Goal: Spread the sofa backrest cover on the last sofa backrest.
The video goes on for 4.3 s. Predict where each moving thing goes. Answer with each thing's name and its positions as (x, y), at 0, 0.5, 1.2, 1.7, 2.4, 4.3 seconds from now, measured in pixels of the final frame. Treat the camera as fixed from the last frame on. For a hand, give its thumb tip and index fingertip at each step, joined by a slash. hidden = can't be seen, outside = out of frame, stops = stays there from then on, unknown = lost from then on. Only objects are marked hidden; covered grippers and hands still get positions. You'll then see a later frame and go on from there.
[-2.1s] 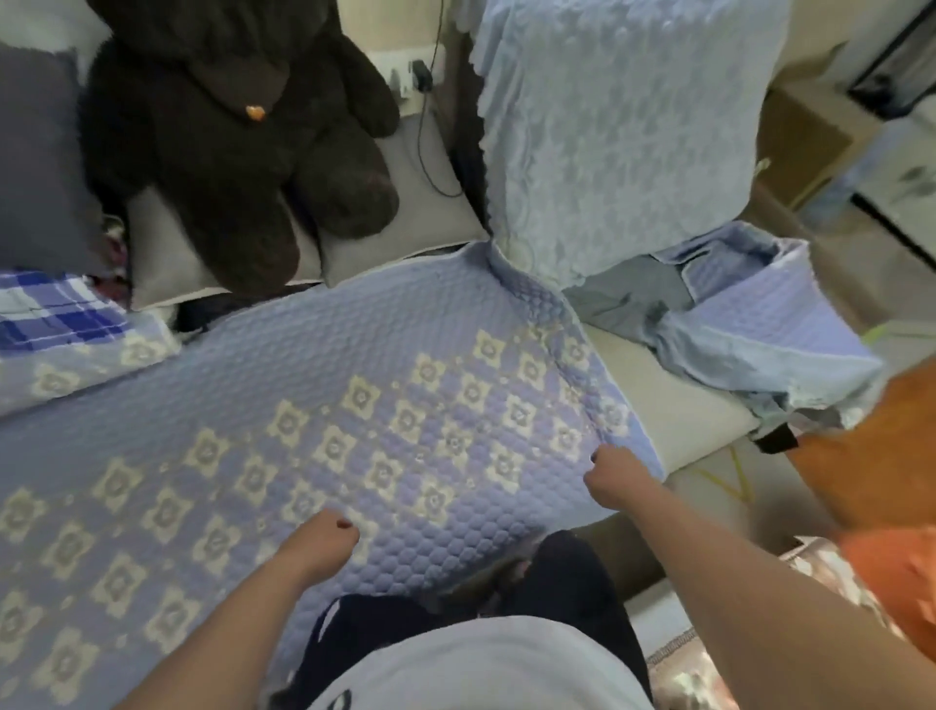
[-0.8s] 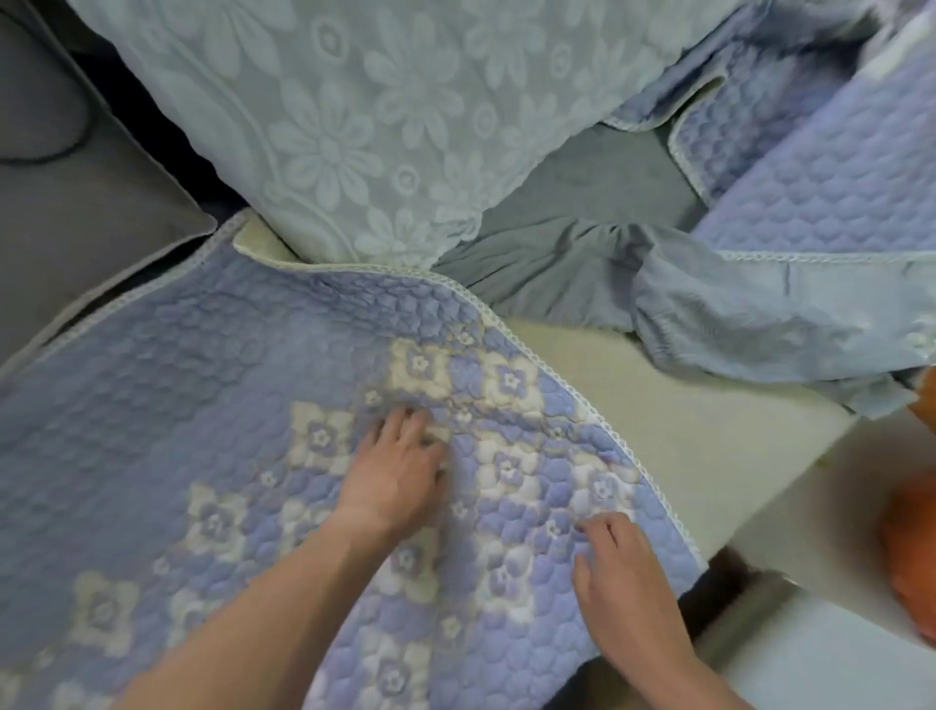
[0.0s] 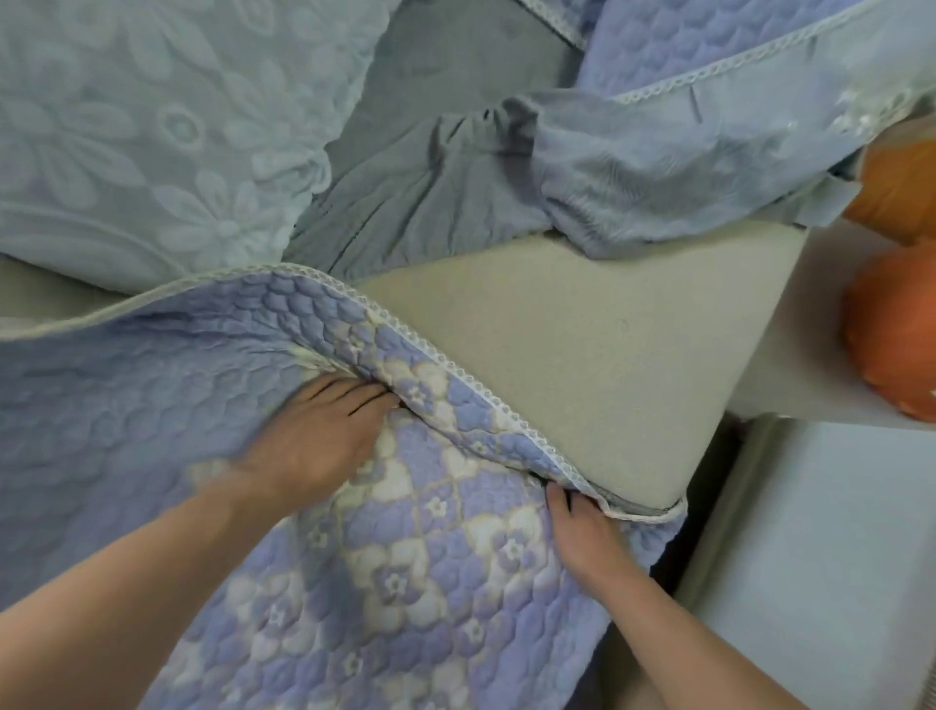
long purple quilted seat cover: (314, 534) (313, 575) (347, 584) (261, 588) (184, 589) (355, 560)
gray fitted seat cushion cover: (497, 161) (497, 161) (497, 161) (497, 161) (497, 161) (519, 288)
left hand: (374, 426)/(388, 400) (413, 419)/(388, 416) (451, 414)/(436, 411) (240, 421)/(220, 417) (322, 505)/(320, 462) (592, 468)/(547, 479)
right hand: (555, 480)/(555, 492) (538, 476)/(536, 479) (574, 483)/(561, 498) (380, 407)/(402, 399) (386, 424)/(380, 391) (648, 558)/(621, 504)

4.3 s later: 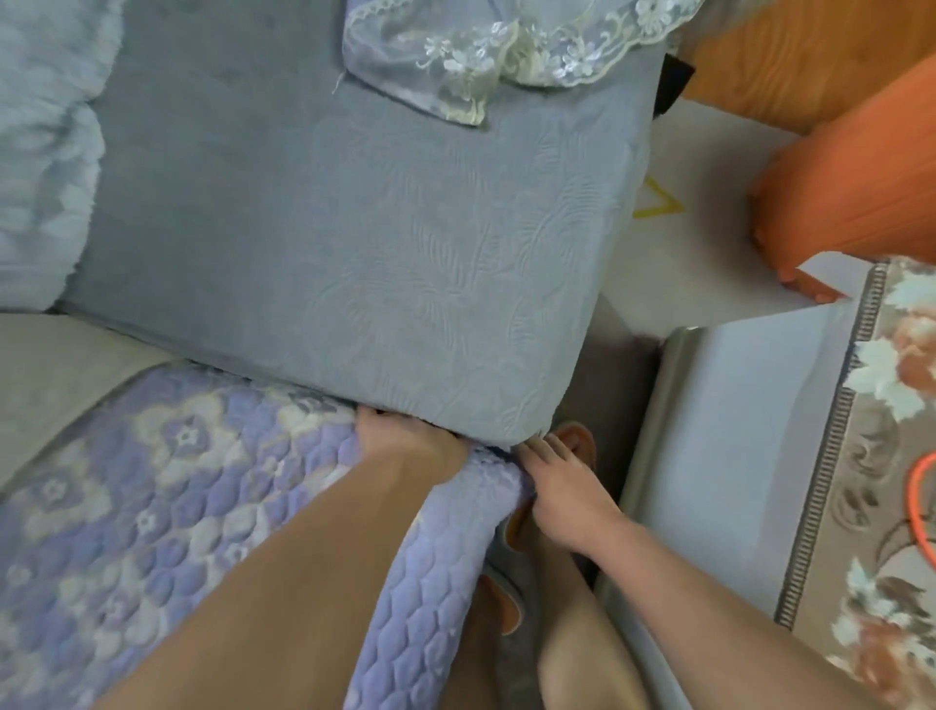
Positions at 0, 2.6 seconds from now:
long purple quilted seat cover: (190, 542) (112, 578)
gray fitted seat cushion cover: (366, 234) (401, 253)
left hand: (448, 406)/(420, 427) (398, 382)/(447, 372)
right hand: (535, 489)/(508, 440) (603, 321)/(553, 336)

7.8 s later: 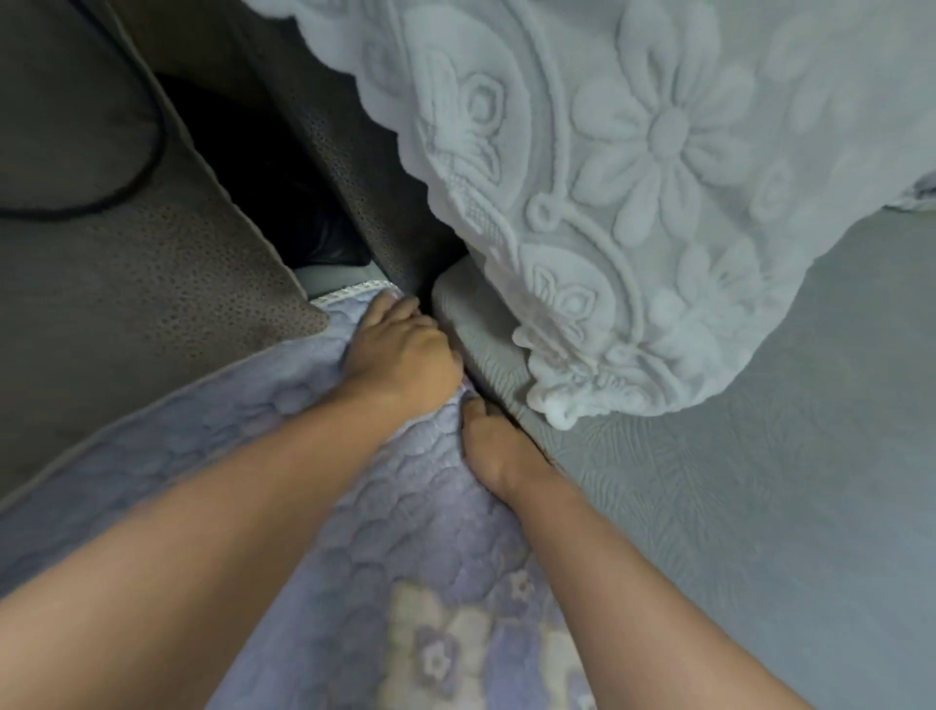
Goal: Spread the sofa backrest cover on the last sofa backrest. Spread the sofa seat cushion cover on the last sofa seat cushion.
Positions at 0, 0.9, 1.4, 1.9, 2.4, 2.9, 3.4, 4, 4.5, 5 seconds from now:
long purple quilted seat cover: (366, 571) (326, 666) (329, 644) (289, 670) outside outside (226, 608) stops
white floral lace backrest cover: (643, 176) (643, 176) (643, 176) (643, 176) (643, 176) (643, 176) (643, 176) (643, 176) outside outside
left hand: (447, 353)/(437, 351) (229, 482)/(199, 440) (186, 432)/(155, 412) (153, 452)/(146, 431) outside outside outside/(628, 657) (897, 491)/(767, 478) (651, 328)/(653, 355) unknown
right hand: (467, 404)/(476, 400) (305, 415)/(338, 359) (278, 379)/(299, 327) (288, 424)/(300, 358) (107, 587)/(104, 504) (479, 597)/(487, 510) (877, 535)/(806, 492) outside outside outside

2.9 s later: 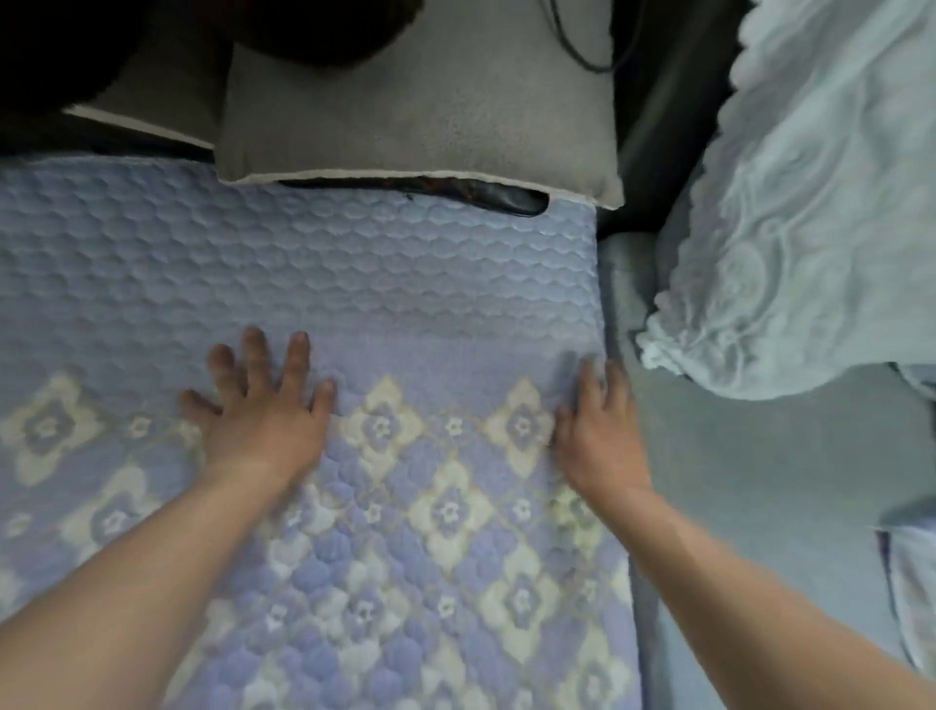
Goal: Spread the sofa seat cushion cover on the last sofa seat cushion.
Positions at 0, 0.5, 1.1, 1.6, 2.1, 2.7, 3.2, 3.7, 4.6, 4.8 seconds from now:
long purple quilted seat cover: (292, 454) (319, 346) stops
white floral lace backrest cover: (812, 205) (812, 205) (812, 205) (862, 108) outside outside outside outside outside outside
left hand: (324, 384)/(293, 341) (628, 553)/(618, 489) (811, 489)/(746, 453) (747, 335)/(734, 352) outside unknown
right hand: (566, 406)/(587, 373) (791, 494)/(763, 468) outside outside outside unknown

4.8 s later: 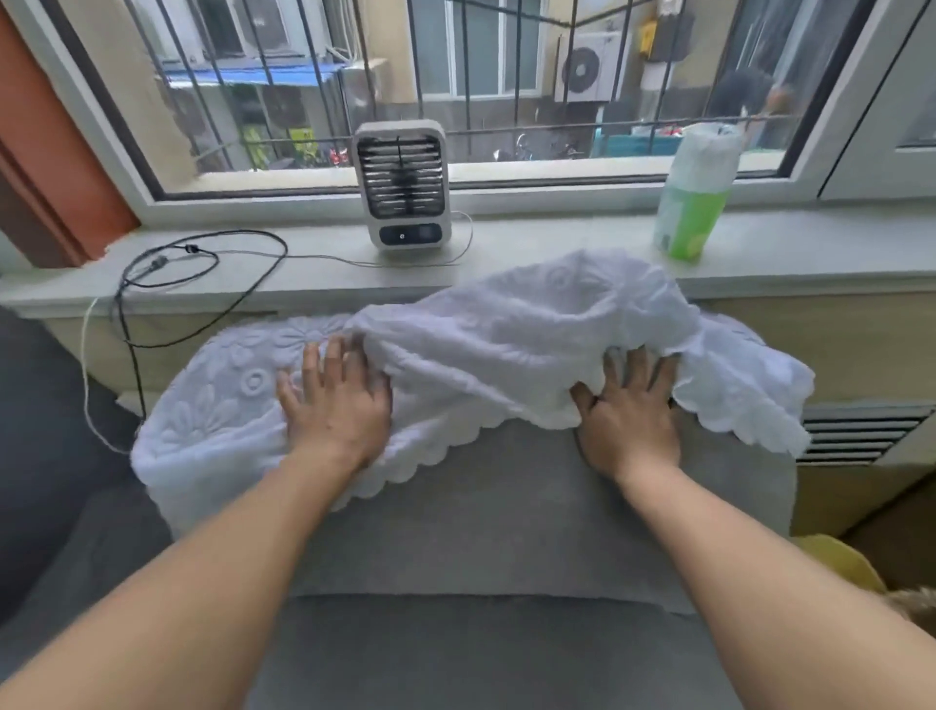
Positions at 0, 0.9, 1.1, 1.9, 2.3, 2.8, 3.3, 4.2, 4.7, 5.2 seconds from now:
white floral lace backrest cover: (475, 366) (455, 312) (455, 312) (455, 312) (455, 312) (455, 312) (455, 312) (455, 312) (455, 312) hidden
gray oblong back cushion: (490, 654) (490, 654) (490, 654) (514, 646) (493, 708) outside outside outside stops
left hand: (372, 368)/(351, 340) (441, 571)/(429, 506) outside (278, 625)/(259, 644) outside unknown
right hand: (580, 378)/(599, 350) (649, 546)/(655, 505) outside (774, 627)/(811, 660) outside outside outside outside outside outside

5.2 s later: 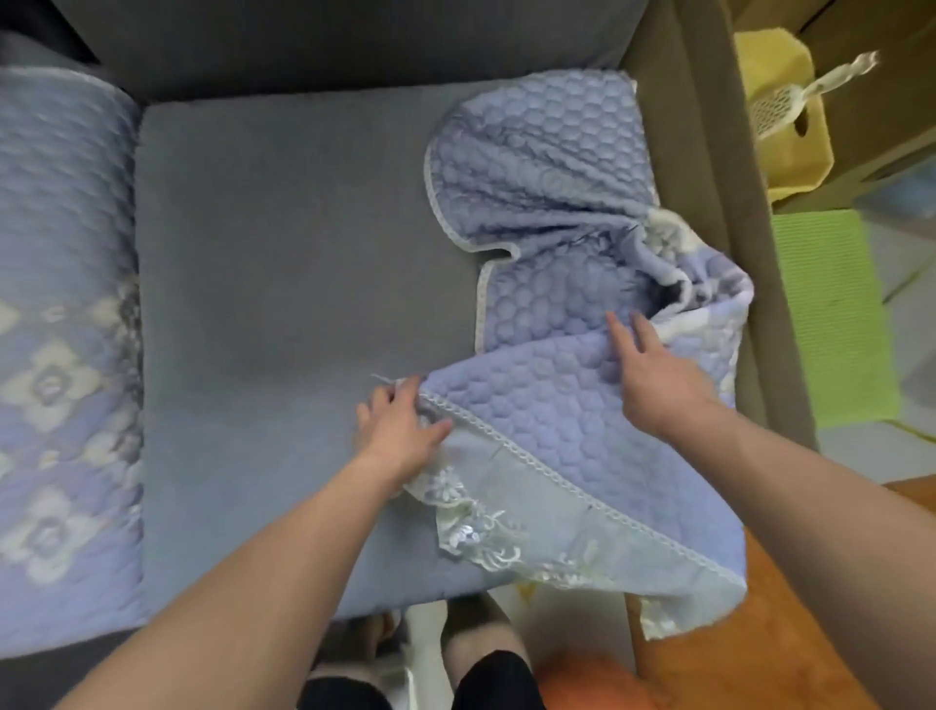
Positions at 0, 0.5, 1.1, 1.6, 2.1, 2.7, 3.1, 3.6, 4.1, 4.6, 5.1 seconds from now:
small purple quilted cover with lace trim: (592, 373) (478, 410) (506, 416) (524, 392) (302, 419) (117, 517) (207, 446) (357, 356) (417, 283) (392, 240) (382, 217)
left hand: (441, 421)/(422, 390) outside/(169, 699) (346, 572)/(333, 618) (438, 607)/(429, 627) (265, 615)/(268, 652) (57, 653)/(71, 671) (123, 519)/(95, 499) (253, 312)/(229, 300) (335, 199)/(330, 184) (255, 155)/(221, 129) (251, 133)/(220, 112)
right hand: (644, 383)/(616, 314) (326, 547)/(312, 536) (454, 339)/(513, 301) (491, 323)/(497, 311) (148, 118)/(138, 136) (289, 346)/(281, 306) (383, 360)/(389, 318) (543, 251)/(583, 238) (583, 177)/(605, 145) (533, 139)/(551, 112) (506, 107)/(524, 83)

